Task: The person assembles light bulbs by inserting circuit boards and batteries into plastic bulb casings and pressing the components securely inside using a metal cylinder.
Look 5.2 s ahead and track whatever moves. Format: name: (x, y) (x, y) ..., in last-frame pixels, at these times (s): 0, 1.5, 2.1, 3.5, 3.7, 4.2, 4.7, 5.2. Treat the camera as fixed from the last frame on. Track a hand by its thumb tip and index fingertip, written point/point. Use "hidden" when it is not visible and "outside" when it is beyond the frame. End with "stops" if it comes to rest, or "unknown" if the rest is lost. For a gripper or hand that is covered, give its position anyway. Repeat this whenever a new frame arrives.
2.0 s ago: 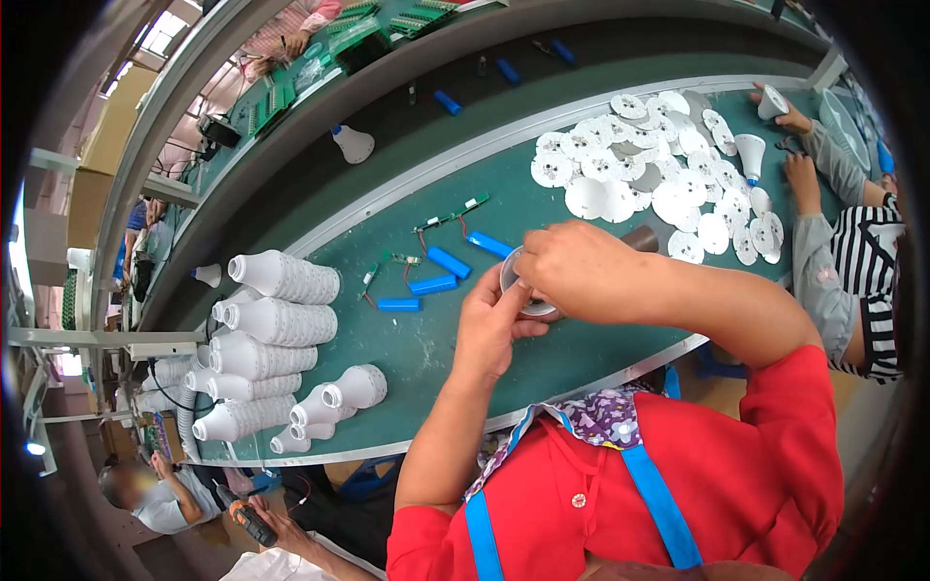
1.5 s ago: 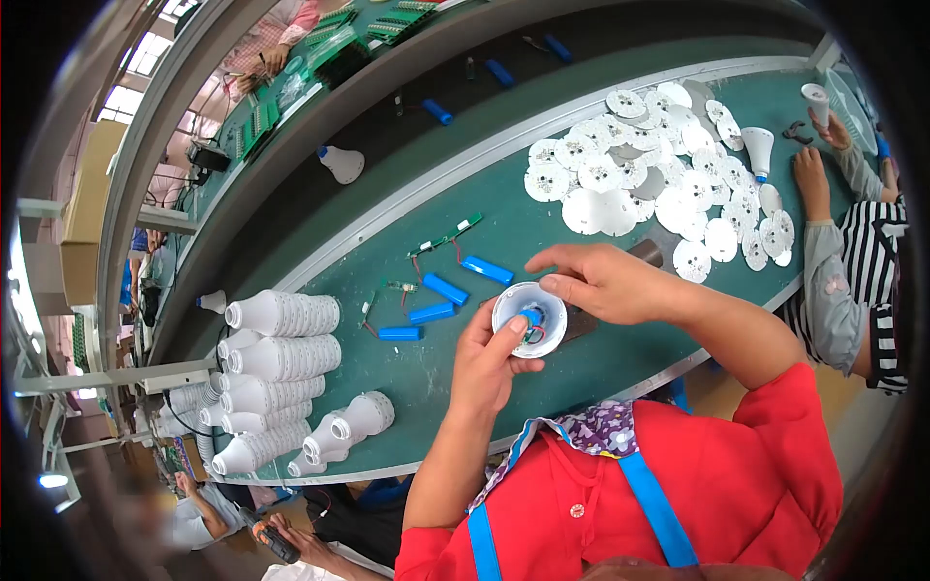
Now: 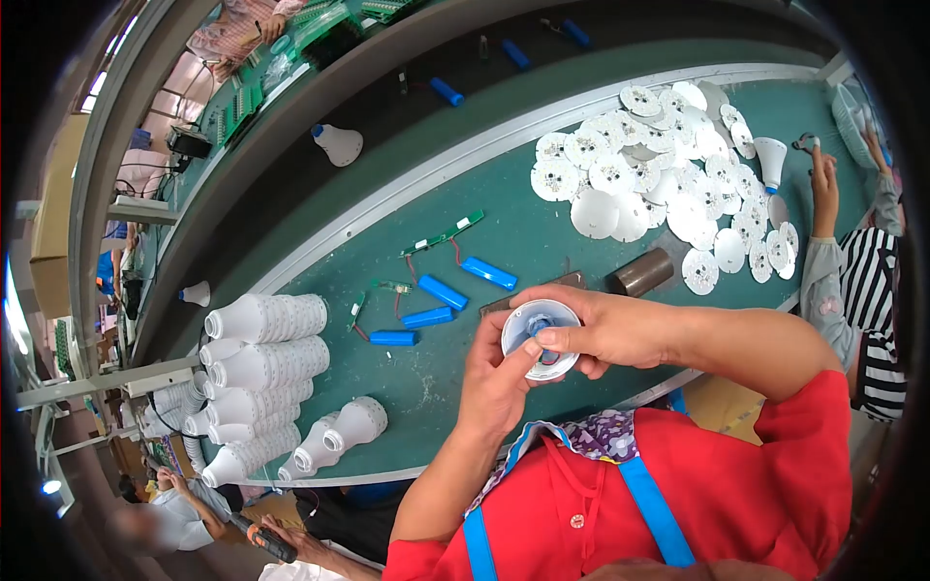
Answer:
white bulb casing with blue tip: (542, 340) (548, 304) (555, 297) (452, 276) (479, 267) (711, 156) (712, 96) (754, 155)
brown metal cylinder: (641, 272) (615, 340) (539, 362) (623, 283) (634, 278) stops
blue battery with circuit board: (446, 92) (446, 92) (446, 92) (446, 92) (446, 92) (446, 92) (500, 61) (537, 226)
blue battery with circuit board: (575, 32) (575, 32) (575, 32) (575, 32) (575, 32) (575, 32) (575, 32) (611, 23)
left hand: (531, 342)/(526, 312) (553, 356)/(511, 310) (541, 356)/(519, 318) (473, 312)/(457, 278) (509, 305)/(500, 265) (660, 160)/(631, 132) (507, 69)/(491, 63) (557, 257)/(545, 237)
right hand: (537, 340)/(520, 311) (610, 385)/(617, 324) (550, 388)/(530, 360) (626, 284)/(640, 263) (641, 278)/(655, 246) (740, 187)/(759, 162) (720, 94)/(724, 76) (596, 30)/(595, 20)

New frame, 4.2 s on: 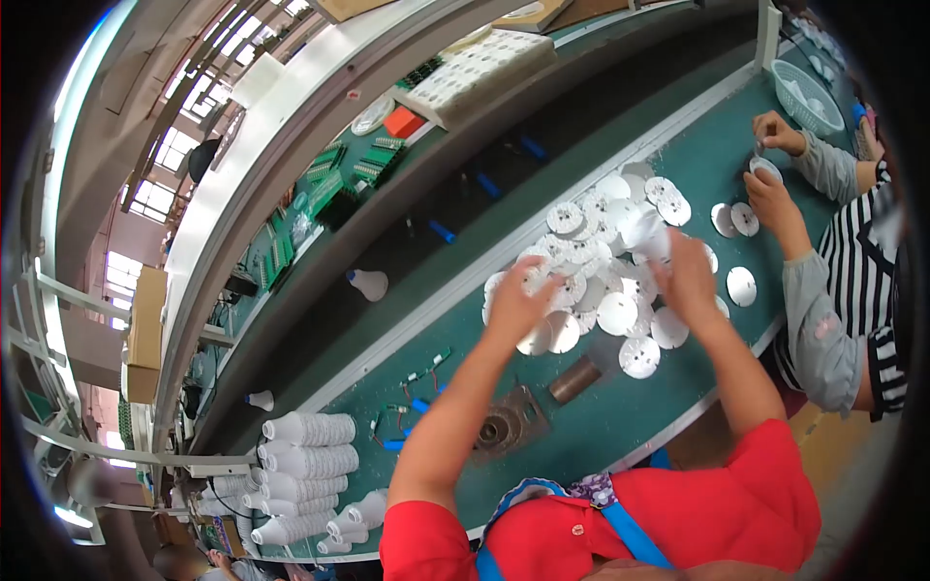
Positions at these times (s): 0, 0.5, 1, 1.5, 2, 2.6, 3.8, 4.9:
white bulb casing with blue tip: (648, 237) (634, 177) (684, 216) stops
blue battery with circuit board: (442, 229) (448, 231) (488, 363) (488, 377) stops
blue battery with circuit board: (488, 184) (488, 184) (488, 184) (501, 180) (398, 313) (439, 483) stops
blue battery with circuit board: (533, 148) (533, 148) (543, 149) (533, 140) (577, 297) (507, 422) (472, 519) (515, 505)
white bulb casing: (365, 513) (365, 513) (365, 513) (365, 513) (365, 513) (365, 513) (365, 513) (386, 513)
left hand: (557, 282)/(537, 263) (457, 224)/(445, 221) (501, 376)/(491, 362) (509, 184)/(486, 185) (387, 338)/(388, 336) (448, 501)/(436, 504) (437, 535)/(423, 517) (364, 533)/(353, 518)
right hand: (658, 265)/(669, 232) (613, 186)/(614, 166) (527, 155)/(524, 146) (523, 128)/(526, 125) (545, 276)/(537, 281) (479, 451)/(479, 444) (463, 527)/(463, 519) (467, 494)/(465, 492)

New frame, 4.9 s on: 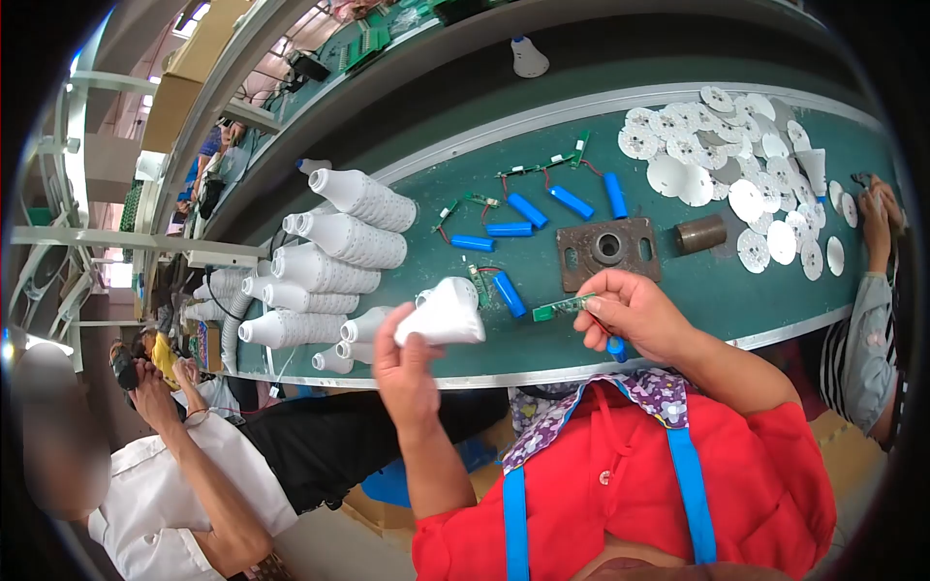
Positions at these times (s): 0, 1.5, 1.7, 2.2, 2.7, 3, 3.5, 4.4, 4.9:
blue battery with circuit board: (616, 346) (614, 359) (612, 354) (600, 357) (600, 359) (598, 356) (592, 356) (596, 353) (599, 353)
white bulb casing: (443, 315) (573, 326) stops
left hand: (414, 332)/(405, 307) (552, 349)/(543, 308) (553, 348)/(543, 309) (556, 345)/(548, 307) (555, 347)/(545, 308) (556, 346)/(546, 307) (549, 346)/(538, 305) (554, 347)/(543, 307) (554, 347)/(546, 307)
right hand: (590, 302)/(580, 303) (592, 327)/(578, 320) (591, 327)/(581, 320) (595, 326)/(582, 319) (594, 323)/(582, 319) (594, 324)/(581, 320) (597, 318)/(581, 319) (596, 325)/(578, 323) (602, 330)/(581, 320)

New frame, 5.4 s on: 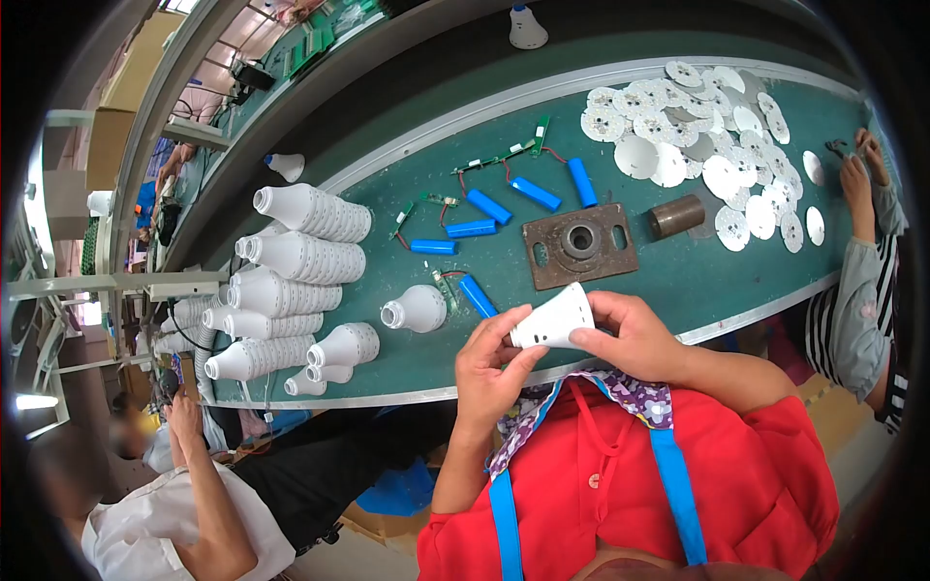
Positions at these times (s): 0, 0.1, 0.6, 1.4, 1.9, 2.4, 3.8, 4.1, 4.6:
blue battery with circuit board: hidden hidden hidden (626, 276) (601, 320) (589, 337) (580, 326) (599, 267) hidden
white bulb casing: (557, 320) (556, 317) (553, 309) (548, 297) (559, 318) (546, 327) (562, 333) (596, 268) (579, 238)
left hand: (536, 348)/(518, 306) (537, 344)/(512, 301) (524, 335)/(535, 316) (513, 328)/(518, 303) (537, 341)/(544, 324) (519, 343)/(525, 320) (527, 328)/(524, 314) (554, 265)/(558, 238) (555, 226)/(574, 210)
right hand: (578, 330)/(559, 315) (575, 331)/(559, 313) (575, 335)/(567, 308) (622, 285)/(618, 258) (606, 345)/(597, 307) (598, 358)/(593, 328) (610, 351)/(604, 325) (623, 294)/(620, 267) (613, 256)/(604, 236)

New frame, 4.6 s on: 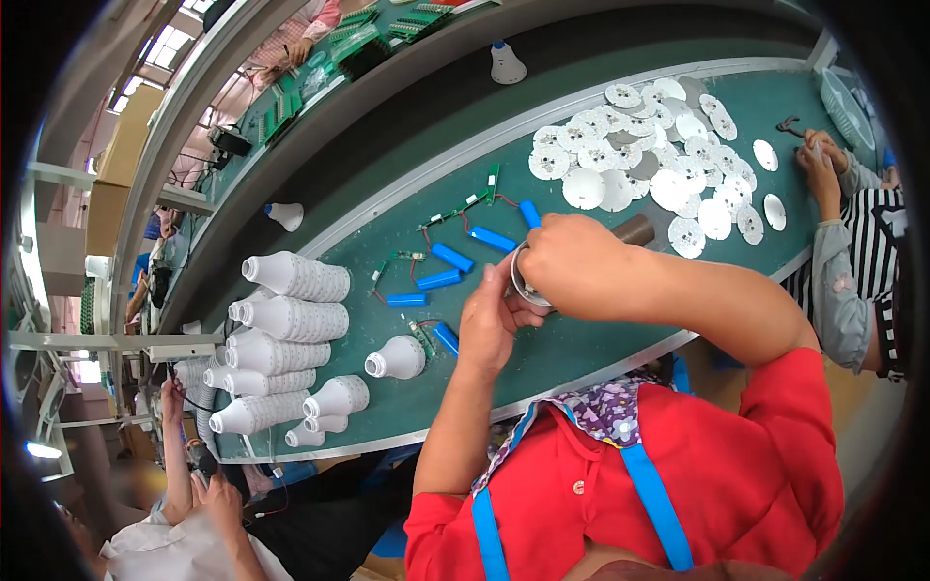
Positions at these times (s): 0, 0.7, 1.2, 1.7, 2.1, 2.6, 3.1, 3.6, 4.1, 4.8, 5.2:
brown metal cylinder: (632, 232) (632, 232) (632, 232) (632, 232) (632, 232) (632, 232) (632, 232) (626, 237) (530, 252) (526, 264) (531, 260)
blue battery with circuit board: hidden hidden (533, 266) (531, 270) (528, 271) (528, 270) (531, 270) (531, 273) (532, 277) (534, 278) (515, 271)
white bulb casing: (526, 277) (490, 270) (526, 235) (514, 234) (500, 230) (497, 225) (503, 247) (509, 271) (487, 290) (451, 296) (457, 295)
left hand: (504, 270)/(522, 251) (522, 265)/(528, 246) (528, 265)/(530, 243) (520, 261)/(525, 245) (525, 267)/(526, 246) (524, 264)/(527, 252) (527, 267)/(531, 250) (545, 292)/(518, 250) stops
right hand: (558, 288)/(547, 272) (540, 281)/(539, 260) (536, 241)/(533, 225) (525, 252)/(523, 251) (527, 258)/(520, 249) (530, 259)/(517, 249) (542, 258)/(534, 241) (640, 255)/(627, 215) (549, 279)/(529, 228) (541, 285)/(521, 237) (548, 286)/(532, 238)

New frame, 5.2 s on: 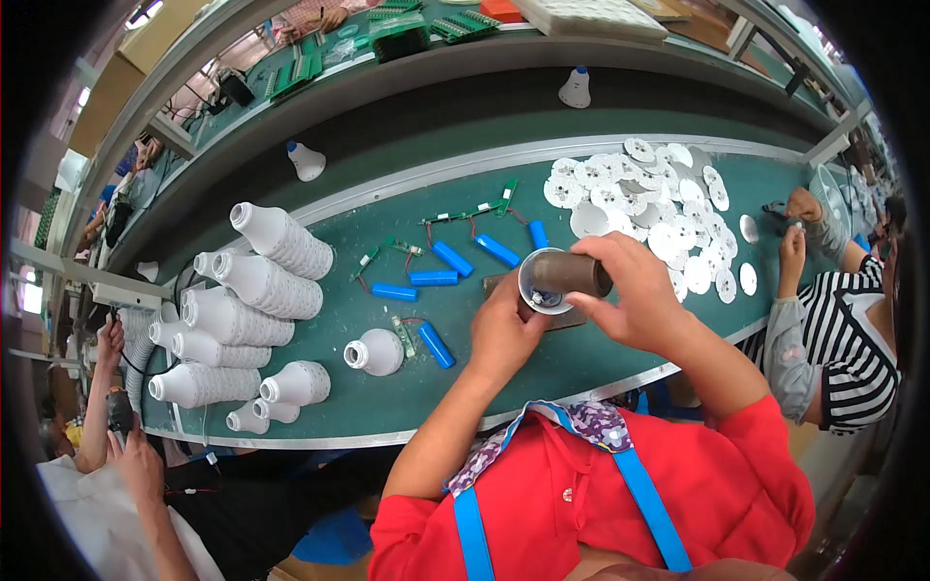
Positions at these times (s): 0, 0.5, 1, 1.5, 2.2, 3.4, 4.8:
brown metal cylinder: (568, 273) (607, 285) (616, 287) stops
blue battery with circuit board: (436, 346) (436, 346) (436, 346) (436, 346) (436, 348) (520, 387) (520, 396)
blue battery with circuit board: (533, 283) (513, 269) hidden hidden hidden hidden hidden
white bulb casing: (546, 283) (543, 260) (568, 230) (715, 203) (696, 208) stops
white bulb casing: (375, 352) (375, 352) (375, 352) (375, 352) (375, 352) (373, 352) (413, 354)
left hand: (553, 309)/(538, 272) (538, 288)/(525, 265) (540, 255)/(531, 240) (564, 307)/(550, 275) (447, 359)/(428, 349) (374, 348)/(336, 322) (401, 348)/(387, 335)
right hand: (580, 300)/(583, 252) (618, 275)/(619, 273) (630, 289)/(643, 256) (690, 230)/(710, 208) (674, 248)/(674, 227) (521, 347)/(508, 343) (504, 343)/(494, 340)

